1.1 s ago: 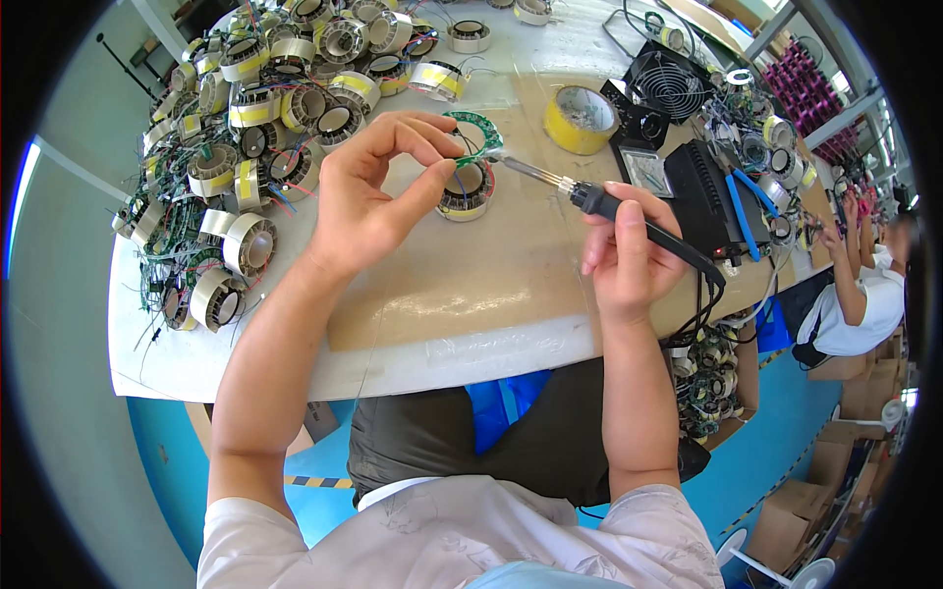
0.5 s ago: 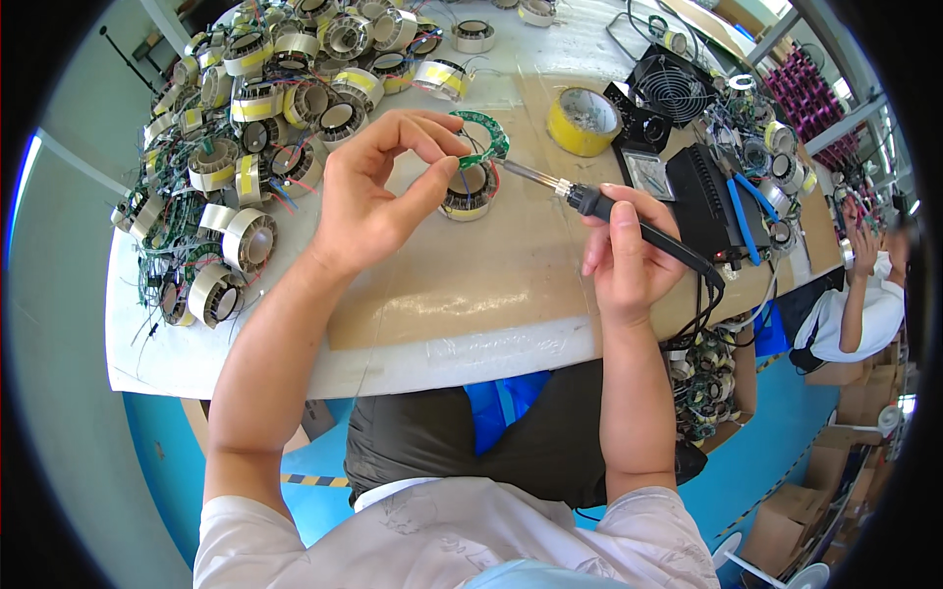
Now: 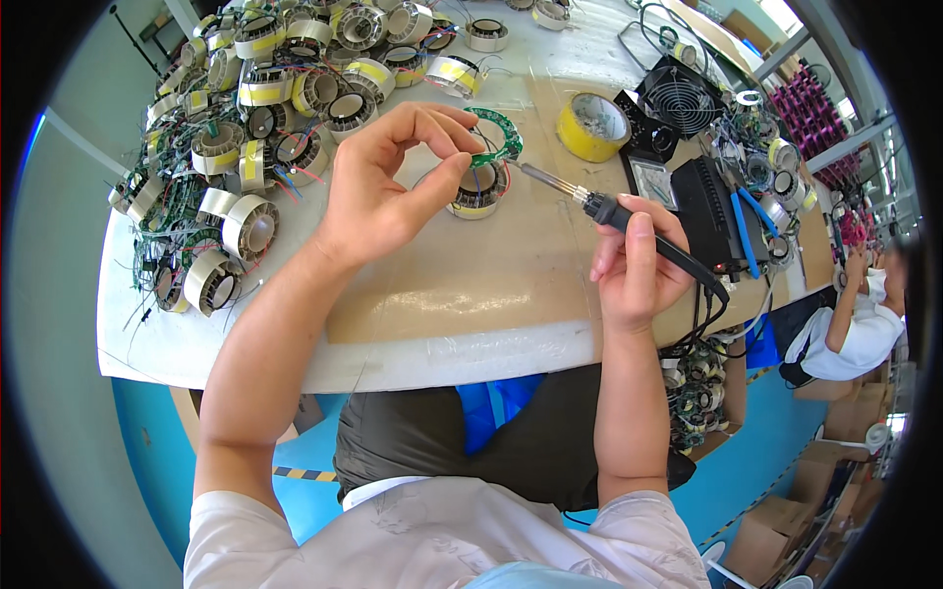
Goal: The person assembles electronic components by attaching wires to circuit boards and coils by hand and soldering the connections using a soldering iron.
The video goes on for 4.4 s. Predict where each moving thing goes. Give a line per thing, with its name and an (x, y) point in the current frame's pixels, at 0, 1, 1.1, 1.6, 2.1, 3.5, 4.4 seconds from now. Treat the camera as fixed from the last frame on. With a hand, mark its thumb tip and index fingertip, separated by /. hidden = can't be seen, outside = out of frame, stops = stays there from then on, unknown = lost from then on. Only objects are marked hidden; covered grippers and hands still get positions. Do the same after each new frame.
black soldering iron: (609, 212) (700, 195) (692, 180) (702, 192) stops
coil with green ring circuit board: (485, 166) (489, 170) (482, 172) (471, 153) (699, 228) hidden hidden
thin solder wire: (413, 243) hidden hidden hidden hidden (442, 143) (355, 448)
left hand: (457, 163)/(449, 159) (459, 159)/(450, 161) (456, 159)/(448, 158) (443, 132)/(436, 134) (404, 111)/(399, 118) (452, 143)/(441, 149) (205, 439)/(243, 410)
right hand: (633, 219)/(624, 199) (695, 181)/(698, 175) (684, 161)/(686, 158) (469, 170)/(488, 165) (726, 244)/(721, 239) (601, 389)/(599, 385) (491, 354)/(491, 348)

